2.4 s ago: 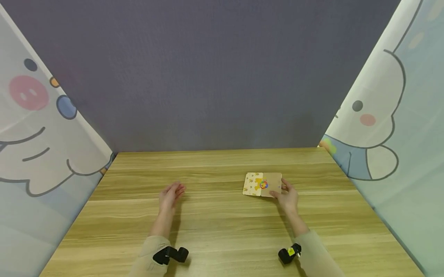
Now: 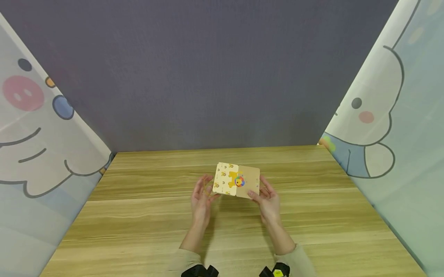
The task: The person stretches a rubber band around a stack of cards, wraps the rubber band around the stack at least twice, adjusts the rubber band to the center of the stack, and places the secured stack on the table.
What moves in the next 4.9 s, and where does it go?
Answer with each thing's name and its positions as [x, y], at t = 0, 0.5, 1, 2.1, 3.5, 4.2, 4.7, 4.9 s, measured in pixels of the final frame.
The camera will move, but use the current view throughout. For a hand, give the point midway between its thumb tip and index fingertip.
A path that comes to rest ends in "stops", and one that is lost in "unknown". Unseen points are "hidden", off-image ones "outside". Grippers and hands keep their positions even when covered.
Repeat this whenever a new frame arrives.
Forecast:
stack of cartoon lion cards: [237, 181] [234, 184] [232, 190] [229, 195] [230, 197] [233, 195] [235, 191] [235, 191]
left hand: [206, 184] [209, 178] [211, 170] [213, 160] [217, 183] [216, 187] [218, 189] [218, 192]
right hand: [256, 187] [253, 188] [251, 192] [248, 197] [248, 199] [252, 199] stops

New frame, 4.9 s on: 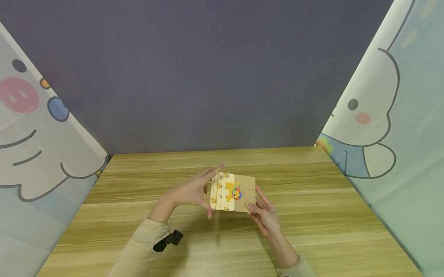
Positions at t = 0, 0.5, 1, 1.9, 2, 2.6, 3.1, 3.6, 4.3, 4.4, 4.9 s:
stack of cartoon lion cards: [233, 192] [234, 190] [239, 185] [238, 180] [238, 180] [235, 181] [235, 182] [231, 183] stops
yellow rubber band: [216, 191] [217, 190] [221, 182] [222, 178] [223, 178] [219, 181] stops
left hand: [216, 194] [222, 194] [224, 194] [216, 196] [217, 197] [215, 198] [217, 199] [221, 201] [218, 199] [219, 199] [226, 203]
right hand: [253, 198] [254, 196] [261, 193] [260, 187] [260, 186] [256, 185] [255, 185] [250, 185] stops

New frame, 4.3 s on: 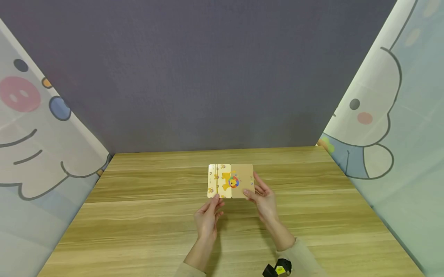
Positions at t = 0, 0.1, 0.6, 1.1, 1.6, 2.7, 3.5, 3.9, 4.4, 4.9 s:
stack of cartoon lion cards: [231, 181] [231, 181] [231, 181] [231, 183] [230, 187] [228, 190] [229, 189] [227, 191] [228, 189] [230, 184]
yellow rubber band: [216, 180] [217, 180] [218, 181] [217, 183] [217, 187] [217, 191] [218, 190] [217, 191] [218, 190] [220, 184]
left hand: [218, 199] [219, 199] [226, 203] [221, 200] [211, 178] [220, 177] [217, 176] [222, 178] [219, 171] [217, 176]
right hand: [250, 184] [249, 185] [249, 184] [250, 186] [249, 189] [247, 194] [248, 191] [247, 193] [246, 192] [248, 188]

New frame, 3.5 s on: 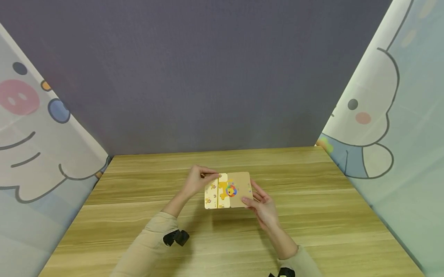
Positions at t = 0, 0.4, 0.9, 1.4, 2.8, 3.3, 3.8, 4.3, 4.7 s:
yellow rubber band: [218, 191] [218, 193] [218, 191] [220, 186] stops
left hand: [217, 177] [222, 179] [219, 173] [217, 178] [217, 202] [225, 204] [219, 202] stops

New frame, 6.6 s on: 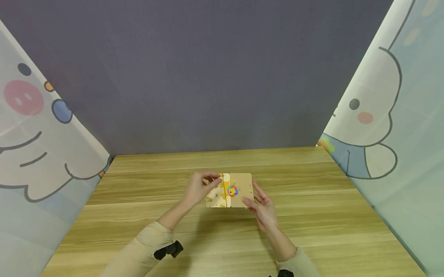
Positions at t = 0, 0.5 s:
left hand: [220, 182] [218, 170]

